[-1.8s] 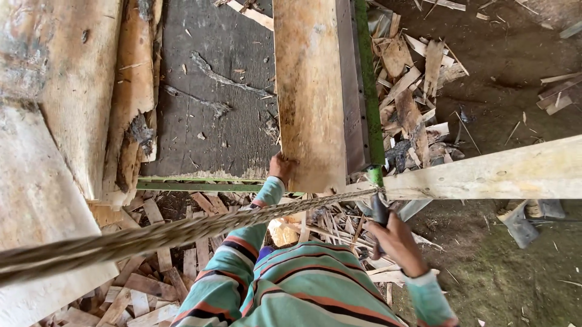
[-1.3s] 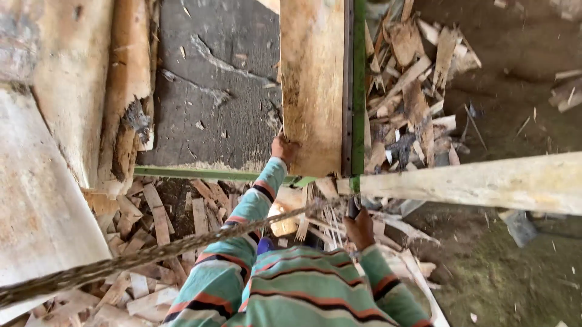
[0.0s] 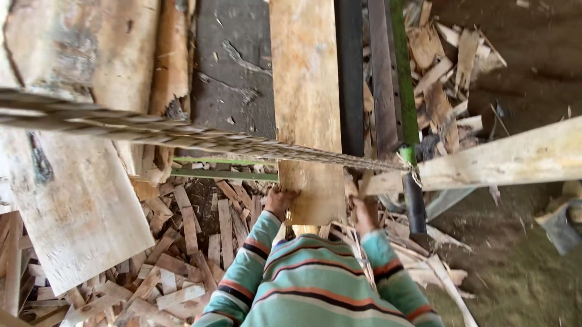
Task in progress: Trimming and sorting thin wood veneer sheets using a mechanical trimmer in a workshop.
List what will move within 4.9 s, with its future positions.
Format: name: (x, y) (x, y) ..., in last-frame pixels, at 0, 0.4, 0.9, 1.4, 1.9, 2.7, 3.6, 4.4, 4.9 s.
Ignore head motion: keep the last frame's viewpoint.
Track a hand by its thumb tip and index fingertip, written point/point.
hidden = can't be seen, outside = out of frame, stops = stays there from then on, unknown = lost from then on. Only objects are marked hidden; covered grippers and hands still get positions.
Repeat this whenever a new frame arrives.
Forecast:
green trimmer blade lever with black handle: (396, 91) (396, 91) (396, 91) (396, 91) (396, 91) (394, 80) (412, 66) (396, 75) (382, 59)
long narrow tan veneer sheet: (307, 104) (290, 89) (212, 113) (129, 139) (153, 118) (190, 110) (204, 102) (201, 62) (297, 93)
thin veneer offcut strip: (353, 193) (376, 204) (363, 196) stops
left hand: (295, 196)/(299, 194) (259, 188)/(259, 185) (99, 147)/(114, 151) (114, 177)/(122, 182) (101, 170)/(111, 150) (184, 132)/(180, 126) (209, 104)/(208, 99) (200, 88)/(201, 81) (295, 187)/(296, 177)
right hand: (352, 198)/(351, 199) (351, 231)/(367, 221) (250, 124)/(245, 131) (202, 132)/(205, 130) (219, 149)/(209, 147) (436, 181)/(403, 170) (419, 168)/(431, 160) (395, 190)/(404, 194) (387, 174)/(399, 161)

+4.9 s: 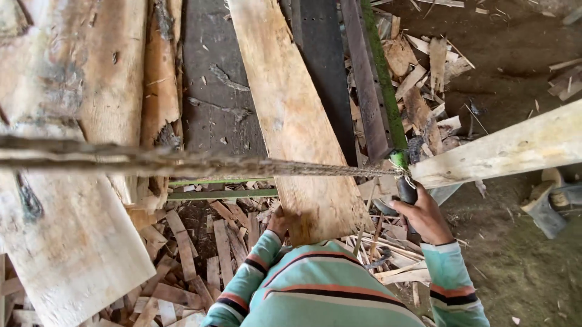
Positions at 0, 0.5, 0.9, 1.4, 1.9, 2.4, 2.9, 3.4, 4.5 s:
green trimmer blade lever with black handle: (375, 86) (388, 87) (390, 82) (391, 94) (377, 106) (382, 90) (383, 64) (361, 68) (390, 122)
long narrow tan veneer sheet: (291, 118) (318, 106) (331, 85) (331, 96) (337, 99) (313, 99) (214, 123) outside hidden
notched pale veneer sheet with dark knot: (55, 195) (55, 195) (55, 195) (55, 195) (55, 195) (55, 195) (55, 195) (55, 195) (6, 276)
left hand: (296, 212)/(296, 201) (302, 194)/(296, 185) (317, 153)/(311, 139) (315, 142)/(312, 127) (321, 132)/(321, 124) (289, 184)/(288, 175) (250, 217)/(245, 204) outside (225, 282)/(238, 270)
right hand: (392, 201)/(401, 185) (396, 206)/(408, 184) (401, 204)/(412, 180) (401, 205)/(414, 182) (371, 212)/(384, 201) (391, 207)/(403, 202) (433, 205)/(430, 191) (414, 196)/(426, 188) (224, 232)/(230, 224)

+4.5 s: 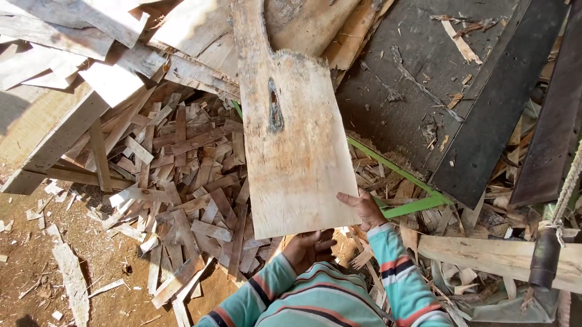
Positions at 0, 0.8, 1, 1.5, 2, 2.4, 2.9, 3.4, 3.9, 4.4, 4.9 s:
green trimmer blade lever with black handle: (555, 127) (555, 127) (555, 127) (555, 127) (555, 127) (555, 127) (555, 127) (555, 127) (555, 127) (555, 127) (571, 148)
notched pale veneer sheet with dark knot: (289, 114) (389, 167) (415, 187) (438, 189) (440, 184) (440, 185) (449, 188) (488, 189) (482, 194) (469, 190) (480, 169)
left hand: (316, 234)/(327, 231) (320, 187)/(319, 172) (339, 192)/(340, 180) (356, 208)/(355, 193) (345, 207)/(351, 207) (360, 222)/(361, 206) (363, 221)/(364, 201) (375, 220)/(376, 199) (371, 217)/(370, 197) (369, 249)/(370, 233) (389, 222)/(389, 203)
right hand: (342, 193)/(341, 190) (422, 299)/(420, 277) (417, 298)/(418, 284) (417, 290)/(446, 281) (428, 288)/(454, 280) (423, 289)/(440, 279) (427, 294)/(435, 281) (431, 305)/(438, 297) (430, 308)/(437, 297) (471, 306)/(464, 300) (545, 252)/(551, 245)

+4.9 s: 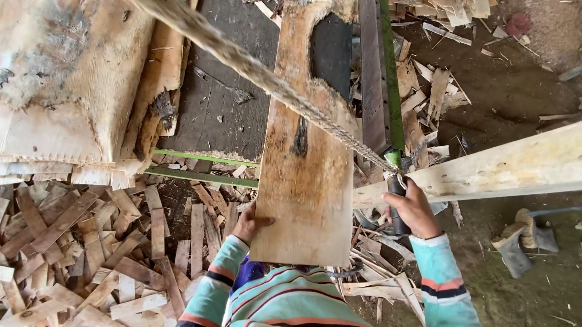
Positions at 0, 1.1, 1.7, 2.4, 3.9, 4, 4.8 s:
green trimmer blade lever with black handle: (382, 86) (394, 93) (387, 105) (392, 89) (384, 78) (384, 78) hidden
notched pale veneer sheet with dark knot: (311, 141) (321, 94) (321, 98) (312, 121) (283, 117) (287, 110) (102, 98)
left hand: (272, 222)/(269, 201) (289, 141)/(303, 151) (291, 154)/(288, 141) (266, 186)/(271, 177) (266, 126)/(265, 113) (264, 124)/(263, 107) outside
right hand: (383, 196)/(390, 186) (391, 210)/(403, 198) (383, 218)/(395, 203) (393, 213)/(390, 213) (314, 237)/(323, 218) (307, 236)/(314, 214) (175, 164)/(176, 137)

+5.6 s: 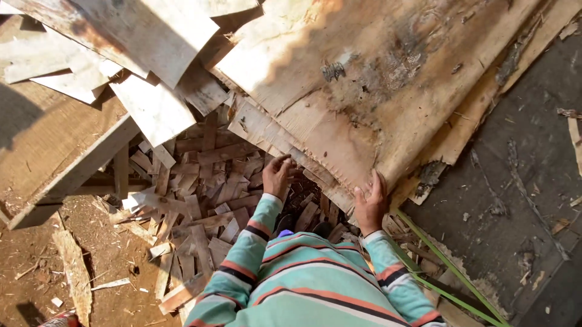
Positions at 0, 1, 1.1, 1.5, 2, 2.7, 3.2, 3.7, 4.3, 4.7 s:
long narrow tan veneer sheet: hidden (248, 1) outside outside outside outside stops
left hand: (290, 162)/(292, 158) (294, 124)/(298, 121) (292, 126)/(296, 124) (287, 139)/(289, 137) (285, 129)/(288, 128) (279, 124)/(261, 113) (267, 118)/(258, 110) (300, 76)/(287, 68) outside/(296, 3) outside
right hand: (357, 191)/(374, 172) (265, 37)/(273, 45) (269, 28)/(276, 41) outside outside (359, 156)/(382, 146) (373, 188)/(408, 182) (362, 122)/(391, 103) (324, 69)/(337, 59) (324, 96)/(336, 92)

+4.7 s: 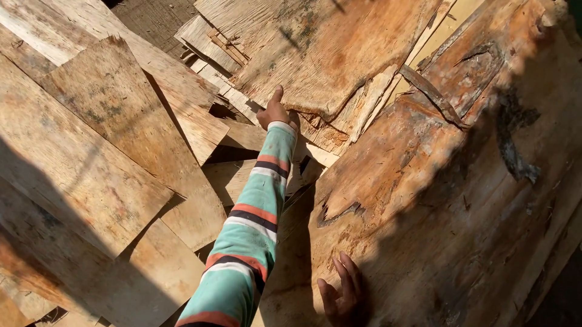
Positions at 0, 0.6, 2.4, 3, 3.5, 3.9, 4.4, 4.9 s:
orange-streaked veneer sheets with bark edge: (346, 45) (365, 57) (386, 131) (307, 278) (432, 313) (439, 310) stops
wide pale rough-grained veneer sheets: (214, 41) (214, 41) (219, 58) (186, 221) (247, 225) (247, 225) (244, 207) (217, 250)
left hand: (276, 87)/(264, 108) (275, 90)/(274, 99) (297, 239)/(293, 231) outside outside outside outside outside
right hand: (322, 280)/(335, 260) (327, 295)/(339, 273) (393, 308)/(389, 274) (349, 311)/(363, 306) outside outside/(370, 307) (287, 252)/(309, 240) (271, 251)/(288, 252)

